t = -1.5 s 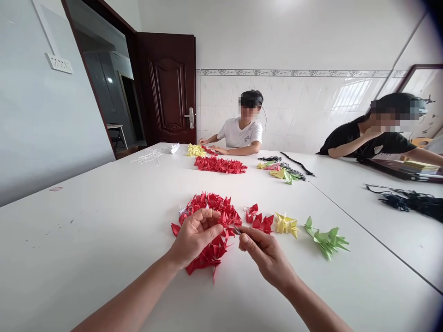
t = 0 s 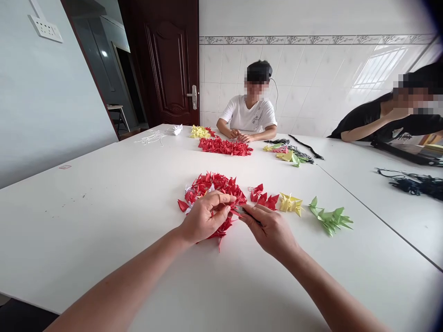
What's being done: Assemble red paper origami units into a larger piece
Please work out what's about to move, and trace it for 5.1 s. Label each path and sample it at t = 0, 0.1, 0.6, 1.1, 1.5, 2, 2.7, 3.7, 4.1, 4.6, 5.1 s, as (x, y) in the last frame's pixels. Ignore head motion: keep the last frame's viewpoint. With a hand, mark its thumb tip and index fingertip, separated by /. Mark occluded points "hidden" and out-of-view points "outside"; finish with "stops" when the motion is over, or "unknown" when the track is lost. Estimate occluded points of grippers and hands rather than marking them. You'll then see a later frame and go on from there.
small black thread snips: (239, 211) (240, 211) (241, 211) (258, 207) (257, 211) (277, 203) (240, 199) (240, 200) (235, 199) stops
red paper crane: (234, 205) (234, 205) (235, 205) (234, 203) (237, 207) (266, 207) hidden hidden hidden hidden hidden
red paper crane: hidden hidden hidden hidden hidden hidden (216, 205) (219, 189) (224, 198) stops
left hand: (229, 208)/(237, 201) (230, 208)/(238, 202) (230, 208)/(239, 203) (229, 207)/(234, 197) (233, 215)/(239, 203) (223, 216)/(230, 218) (218, 206)/(225, 208) (220, 190)/(219, 186) (223, 199)/(225, 191) (224, 200)/(227, 193) (224, 201)/(227, 194)
right hand: (243, 213)/(237, 212) (243, 213)/(237, 210) (243, 213)/(237, 209) (247, 208)/(244, 202) (246, 209)/(247, 211) (264, 206)/(269, 209) (248, 201)/(245, 205) (235, 198)/(230, 195) stops

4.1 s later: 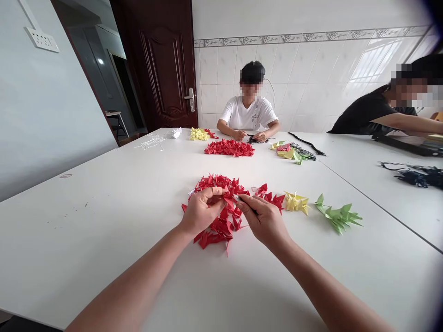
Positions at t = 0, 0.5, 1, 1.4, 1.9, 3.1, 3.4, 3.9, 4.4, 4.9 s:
small black thread snips: (241, 201) (238, 202) (238, 202) (251, 200) (268, 194) (252, 215) (242, 219) (244, 203) (251, 207) (243, 208)
red paper crane: (229, 200) (229, 203) (229, 202) (229, 196) (266, 217) hidden hidden hidden hidden hidden
red paper crane: hidden hidden hidden hidden hidden (237, 226) (230, 219) (229, 197) (227, 196) (230, 202)
left hand: (228, 201)/(230, 193) (229, 203)/(232, 195) (229, 204)/(232, 196) (226, 201)/(230, 193) (232, 211)/(237, 198) (234, 220)/(232, 216) (234, 222)/(230, 224) (228, 200)/(229, 197) (225, 201)/(225, 197) (231, 205)/(231, 204)
right hand: (240, 203)/(234, 198) (239, 203)/(234, 199) (239, 203)/(235, 199) (242, 200)/(239, 195) (258, 193)/(259, 198) (251, 220)/(248, 223) (243, 223)/(246, 231) (243, 205)/(237, 205) (242, 206)/(237, 208) (240, 208)/(235, 213)

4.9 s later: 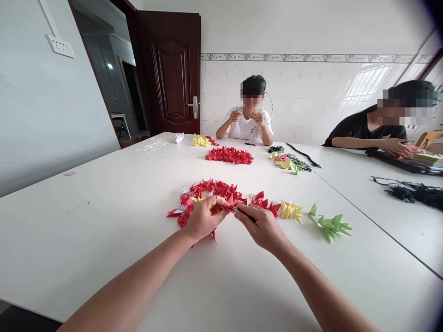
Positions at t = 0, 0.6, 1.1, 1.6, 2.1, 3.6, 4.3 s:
small black thread snips: (241, 213) (239, 211) (239, 211) (249, 211) (251, 211) (239, 184) (232, 215)
red paper crane: (229, 207) (229, 206) (229, 206) (230, 203) (236, 208) (258, 224) hidden
left hand: (231, 210)/(230, 208) (231, 210)/(230, 209) (231, 210)/(230, 208) (230, 209)/(230, 206) (232, 213)/(235, 208) (215, 209)/(221, 207) (222, 205)/(228, 202)
right hand: (238, 212)/(234, 217) (238, 212)/(233, 214) (238, 212)/(232, 213) (238, 212)/(237, 209) (245, 209)/(244, 212) (233, 190)/(232, 194) (226, 211)/(221, 206)

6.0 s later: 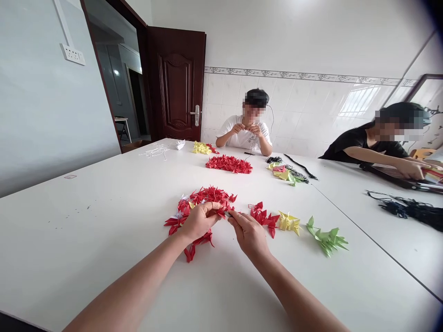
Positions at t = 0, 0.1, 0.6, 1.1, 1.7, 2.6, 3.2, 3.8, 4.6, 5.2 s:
small black thread snips: (229, 216) (232, 215) (248, 216) (281, 207) (249, 217) (237, 218) (243, 217) (240, 222) (235, 215) (246, 217)
red paper crane: hidden (224, 210) (234, 211) (269, 218) hidden hidden hidden hidden hidden hidden
red paper crane: hidden hidden hidden (235, 212) (235, 212) (228, 210) stops
right hand: (232, 217)/(227, 212) (234, 217)/(228, 211) (244, 211)/(243, 211) (273, 205)/(272, 210) (251, 217)/(247, 212) (236, 220)/(232, 220) (235, 217)/(233, 206) (235, 219)/(229, 215) (235, 217)/(230, 214) (235, 217)/(235, 204)

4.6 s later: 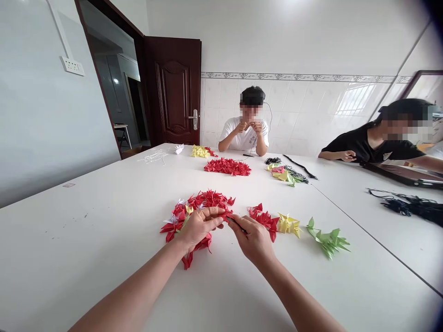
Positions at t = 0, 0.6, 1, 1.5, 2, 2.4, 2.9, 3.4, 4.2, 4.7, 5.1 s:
small black thread snips: (232, 220) (243, 222) (241, 228) (277, 213) (274, 213) (236, 231) (242, 226) (239, 227) (232, 223) (244, 225) (277, 214)
red paper crane: (226, 215) (223, 214) (227, 219) (265, 222) hidden hidden hidden hidden hidden hidden hidden
red paper crane: hidden hidden hidden hidden (213, 239) (223, 225) (221, 216) (225, 217) (223, 223) (231, 218) (270, 224)
left hand: (224, 220)/(225, 213) (221, 213)/(222, 208) (226, 219)/(228, 215) (210, 229)/(219, 224) (213, 234)/(220, 238) (220, 224)/(222, 224) (219, 215)/(217, 207) (221, 218)/(227, 213) (221, 220)/(229, 214) (225, 225)/(230, 215) (207, 251)/(222, 237)
right hand: (232, 223)/(227, 219) (232, 223)/(232, 210) (234, 228)/(228, 219) (270, 212)/(268, 213) (267, 209)/(266, 211) (230, 229)/(229, 224) (229, 224)/(230, 222) (230, 225)/(225, 223) (233, 223)/(228, 223) (238, 224)/(234, 222) (270, 212)/(270, 211)

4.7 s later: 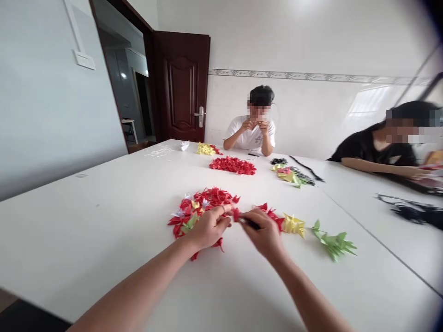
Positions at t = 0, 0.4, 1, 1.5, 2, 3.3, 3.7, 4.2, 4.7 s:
small black thread snips: (249, 222) (282, 213) (245, 223) (235, 225) (234, 223) (280, 214) (271, 215) (240, 226) (235, 227)
red paper crane: (236, 215) (274, 223) hidden hidden hidden hidden hidden hidden hidden
red paper crane: (219, 243) (217, 243) (218, 217) (221, 221) (225, 223) (271, 224) hidden hidden hidden
red paper crane: hidden hidden hidden hidden hidden hidden (204, 219) (219, 219) (223, 223)
left hand: (231, 221)/(235, 211) (212, 245)/(226, 233) (224, 208)/(226, 210) (226, 209)/(225, 221) (227, 212)/(226, 224) (201, 216)/(212, 216) (206, 221)/(210, 224) (218, 210)/(220, 212) (223, 214)/(225, 210)
right hand: (243, 220)/(239, 218) (274, 211)/(274, 210) (236, 221)/(234, 213) (234, 225)/(229, 219) (234, 224)/(229, 219) (272, 211)/(272, 211) (264, 211)/(264, 210) (234, 227)/(231, 219) (232, 230)/(227, 227)

